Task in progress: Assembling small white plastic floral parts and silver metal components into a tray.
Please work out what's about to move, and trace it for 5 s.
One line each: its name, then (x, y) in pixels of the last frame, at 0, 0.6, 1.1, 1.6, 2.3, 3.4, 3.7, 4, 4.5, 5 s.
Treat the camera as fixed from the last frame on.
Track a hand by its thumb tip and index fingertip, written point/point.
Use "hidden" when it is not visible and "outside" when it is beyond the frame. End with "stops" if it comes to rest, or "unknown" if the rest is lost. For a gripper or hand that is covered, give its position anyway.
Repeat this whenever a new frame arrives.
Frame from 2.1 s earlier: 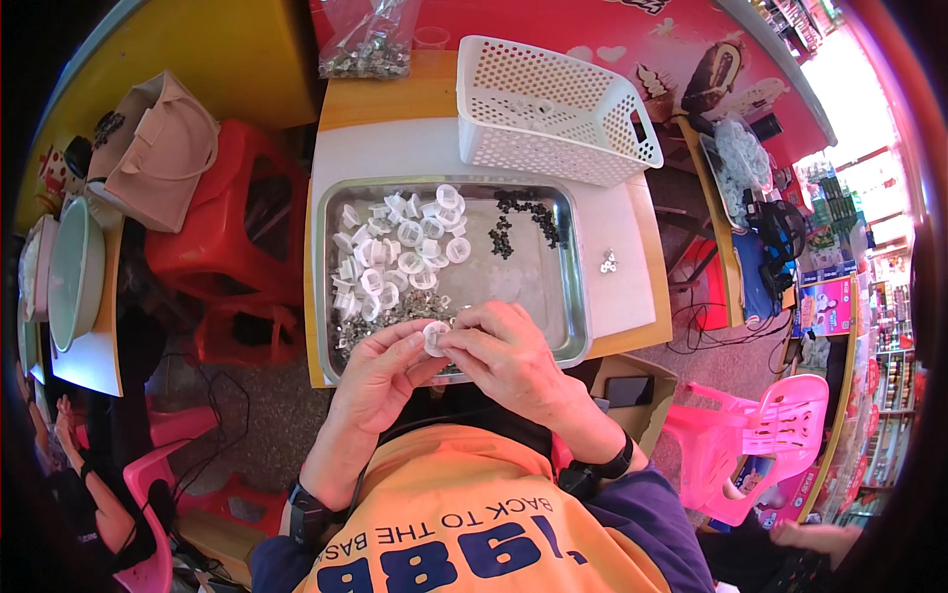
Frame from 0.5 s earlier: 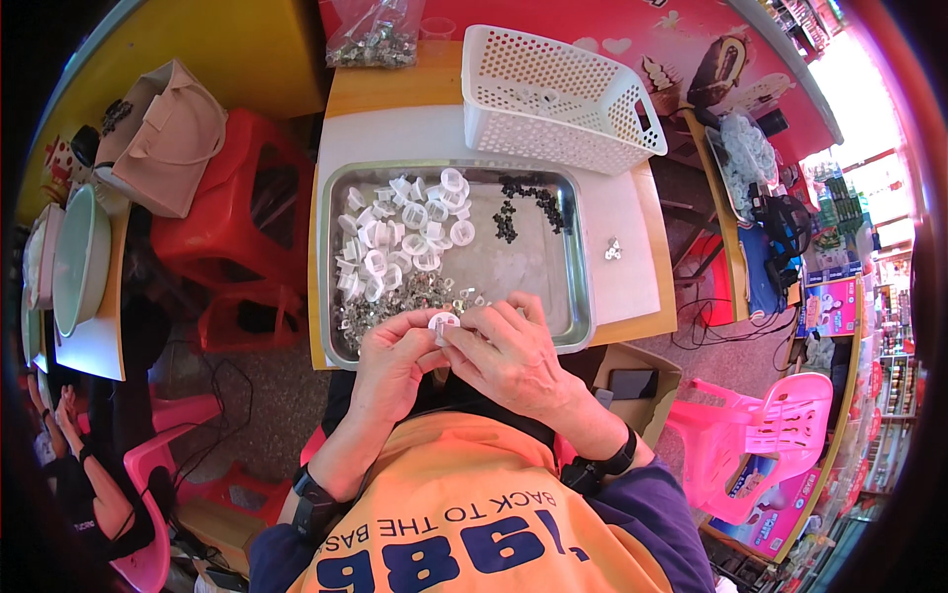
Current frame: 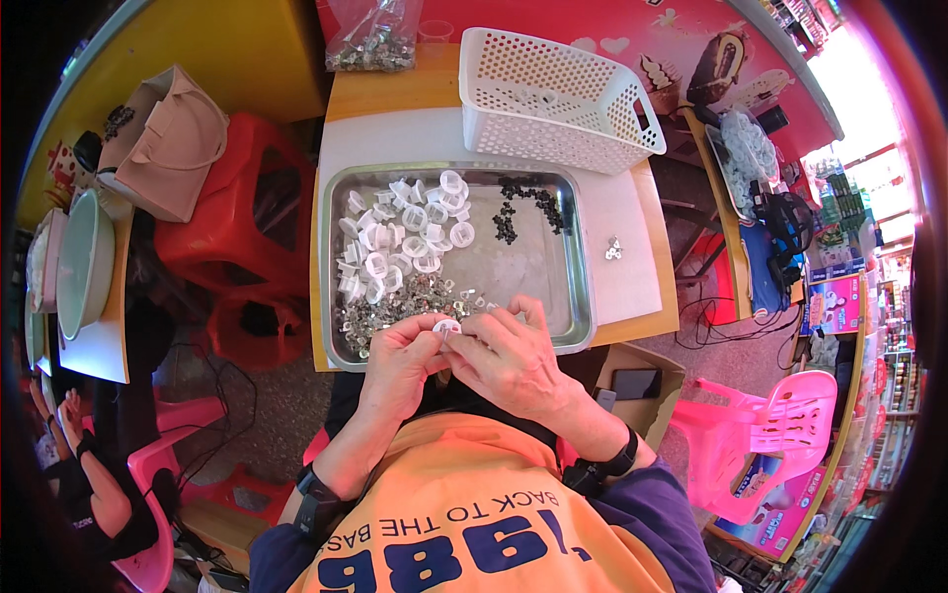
white plastic round socket part: (446, 329) (453, 333) (457, 335) (455, 338) (426, 330) (439, 321) (441, 324) (442, 325) (447, 331) (452, 337)
left hand: (438, 331)/(452, 318) (442, 340)/(458, 319) (440, 338)/(456, 318) (444, 343)/(457, 323) (410, 329)/(427, 309) (418, 318)/(436, 297) (420, 320)/(437, 300) (420, 324)/(439, 304) (426, 328)/(442, 307) (430, 330)/(448, 314)
right hand: (458, 351)/(451, 335) (467, 353)/(456, 332) (472, 354)/(464, 335) (472, 363)/(458, 339) (507, 246)/(511, 241) (496, 304)/(481, 284) (488, 317)/(482, 297) (493, 318)/(488, 295) (502, 319)/(493, 302) (487, 314)/(476, 303)

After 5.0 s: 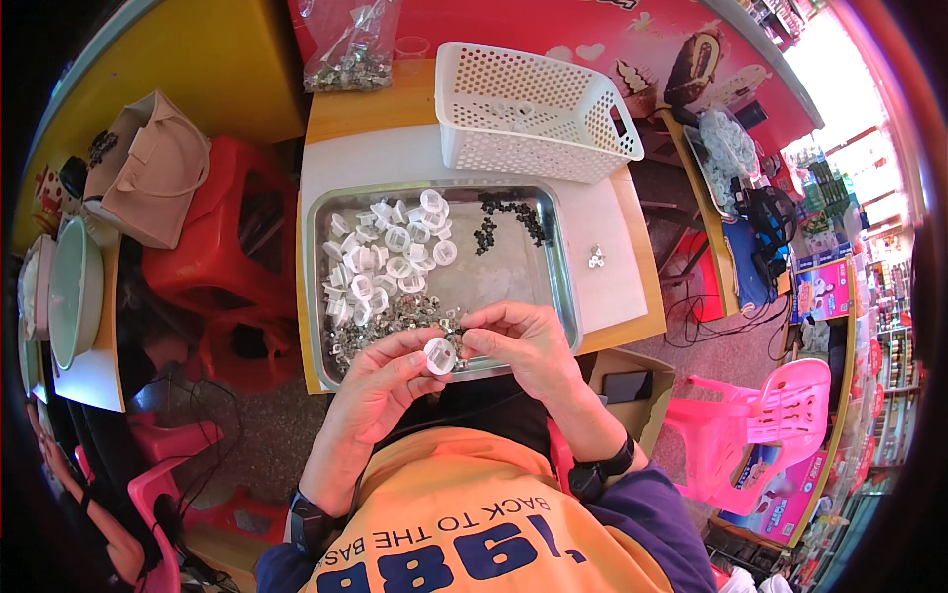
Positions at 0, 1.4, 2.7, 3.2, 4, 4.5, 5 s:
white plastic round socket part: (440, 356) (433, 389) (432, 385) (433, 397) (436, 367) (435, 365) (429, 348)
small black plastic piece: (461, 332) hidden hidden hidden (434, 360) (431, 357) (426, 340)
left hand: (418, 351)/(434, 333) (426, 367)/(432, 373) (416, 363)/(433, 370) (423, 378)/(435, 379) (422, 362)/(428, 349) (428, 358)/(430, 348) (424, 342)/(426, 334)
right hand: (473, 332)/(462, 322) (457, 381)/(448, 371) (451, 374)/(453, 365) (452, 379)/(450, 377) (444, 358)/(445, 349) (441, 356)/(444, 346) (435, 343)/(438, 332)

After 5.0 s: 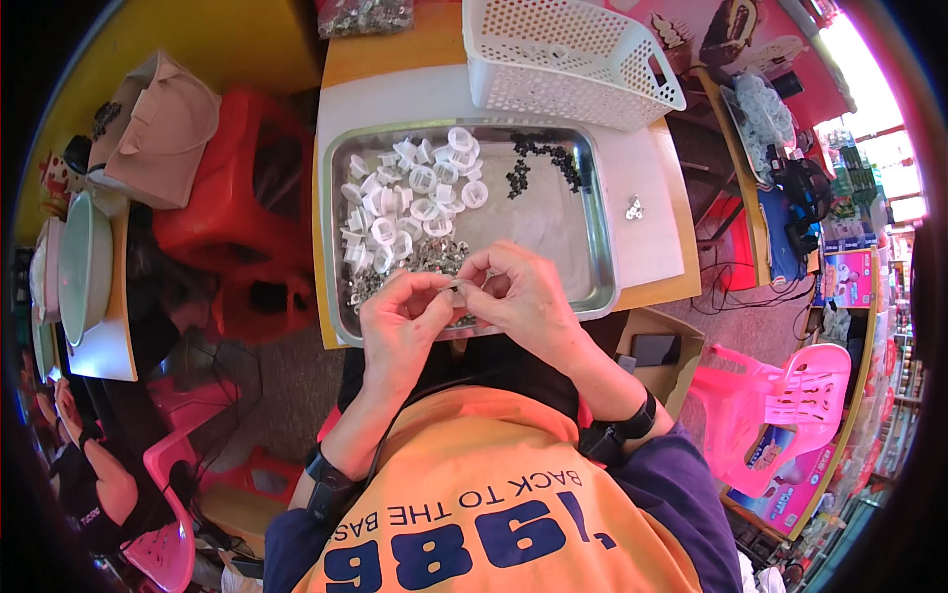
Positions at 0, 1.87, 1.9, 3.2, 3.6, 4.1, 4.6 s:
white plastic round socket part: (474, 194) (474, 194) (474, 194) (448, 279) (405, 283) (431, 293) (436, 301)
small silver metal contact: hidden hidden hidden hidden hidden (516, 268) (462, 278)
left hand: (451, 291)/(453, 283) (447, 334)/(443, 327) (447, 331)/(443, 325) (433, 278)/(442, 252) (390, 283)/(400, 260) (406, 285)/(423, 265) (411, 293)/(433, 273)
right hand: (463, 292)/(467, 281) (466, 331)/(484, 326) (467, 329)/(485, 325) (462, 271)/(460, 270) (535, 254)/(535, 244) (526, 271)/(521, 255) (487, 276)/(469, 262)

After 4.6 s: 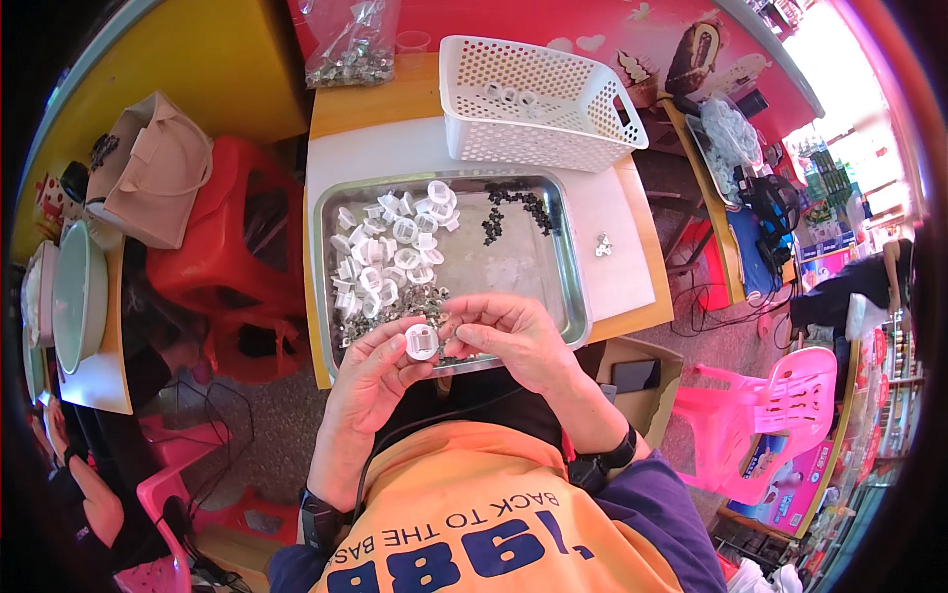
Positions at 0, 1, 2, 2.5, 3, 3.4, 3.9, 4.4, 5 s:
white plastic round socket part: (421, 342) (428, 341) (438, 344) (433, 344) (437, 348) (438, 353) (446, 351) (443, 349) (420, 333)
small silver metal contact: (443, 322) (436, 345) hidden hidden hidden hidden hidden hidden hidden
left hand: (398, 336)/(417, 317) (408, 339)/(423, 324) (422, 340)/(435, 330) (423, 341)/(437, 330) (432, 346)/(442, 336) (435, 347)/(444, 341) (435, 351)/(449, 333) (429, 346)/(444, 331) (397, 331)/(415, 315)
right hand: (465, 319)/(449, 307) (460, 348)/(458, 340) (460, 358)/(454, 343) (461, 356)/(448, 337) (457, 364)/(447, 345) (456, 369)/(450, 353) (470, 366)/(458, 348) (466, 370)/(451, 349) (493, 248)/(491, 242)

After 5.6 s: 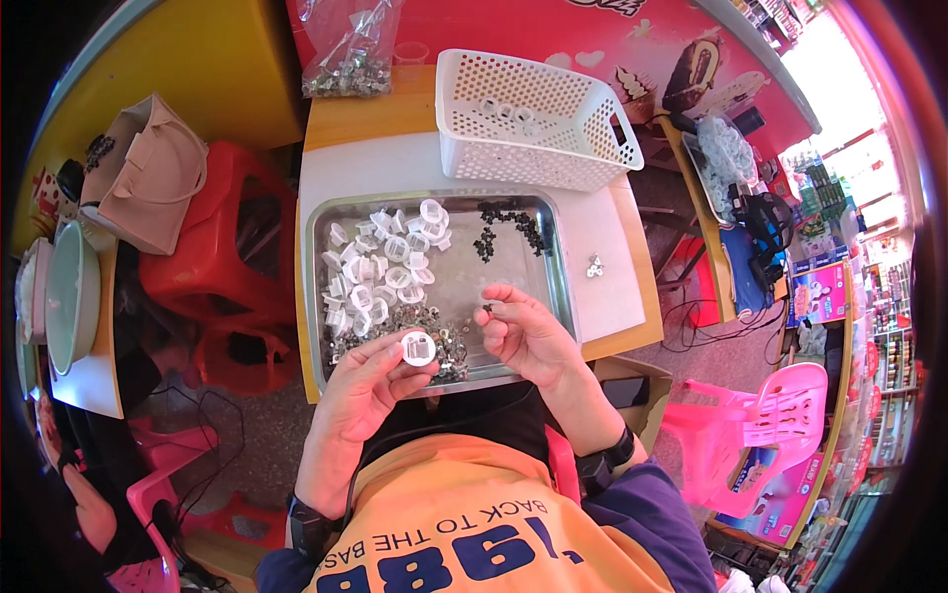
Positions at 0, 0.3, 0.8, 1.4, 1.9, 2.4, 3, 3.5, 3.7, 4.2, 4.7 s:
white plastic round socket part: (418, 348) (420, 355) (419, 365) (415, 376) (419, 387) (424, 378) (426, 364) (427, 367) stops
small black plastic piece: (487, 308) (474, 327) (463, 351) (426, 374) (420, 379) (421, 378) (423, 362) (425, 362) (425, 362) stops
left hand: (393, 342)/(415, 330) (395, 347)/(417, 335) (392, 349)/(416, 345) (394, 347)/(418, 360) (405, 356)/(420, 371) (412, 366)/(424, 369) (415, 365)/(421, 351) (420, 366)/(424, 354) (419, 369)/(423, 357) stops
right hand: (497, 301)/(489, 295) (485, 322)/(466, 315) (473, 342)/(459, 335) (438, 376)/(439, 363) (435, 383)/(432, 372) (427, 376)/(430, 364) (433, 362)/(436, 352) (433, 363)/(443, 356) (434, 362)/(440, 356) (440, 365)/(442, 355) (440, 369)/(442, 361)

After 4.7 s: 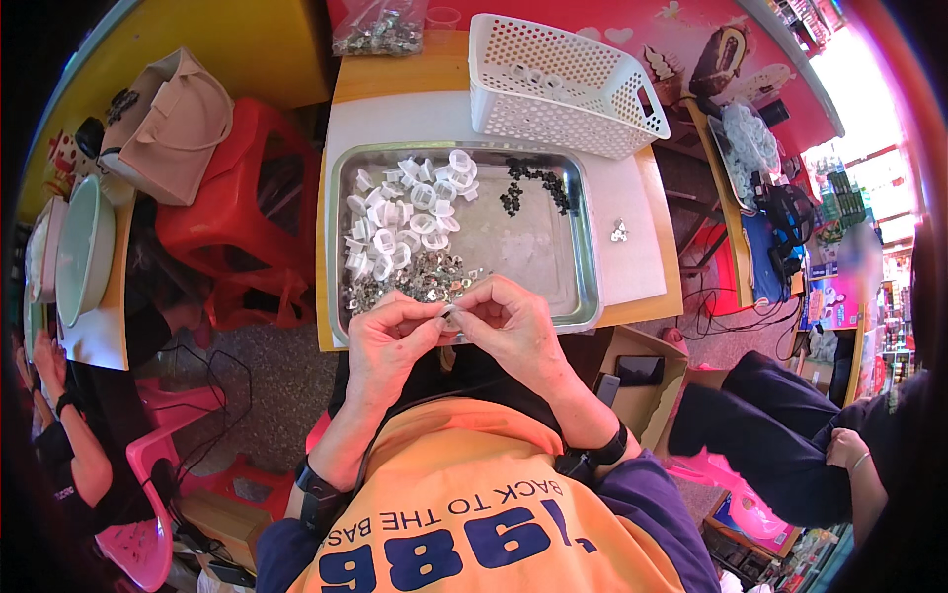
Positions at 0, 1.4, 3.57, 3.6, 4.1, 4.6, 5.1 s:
white plastic round socket part: hidden hidden (458, 160) (456, 160) (442, 245) (485, 229) (434, 282)
left hand: (439, 320)/(444, 305) (451, 353)/(431, 263) (383, 287)/(386, 267) (383, 289)/(387, 269) (418, 254)/(435, 248) (416, 244)/(420, 210) (415, 271)/(434, 256)
right hand: (460, 315)/(462, 306) (469, 333)/(468, 314) (451, 168)/(467, 165) (451, 167)/(466, 165) (457, 250)/(457, 229) (493, 242)/(488, 227) (506, 260)/(494, 236)

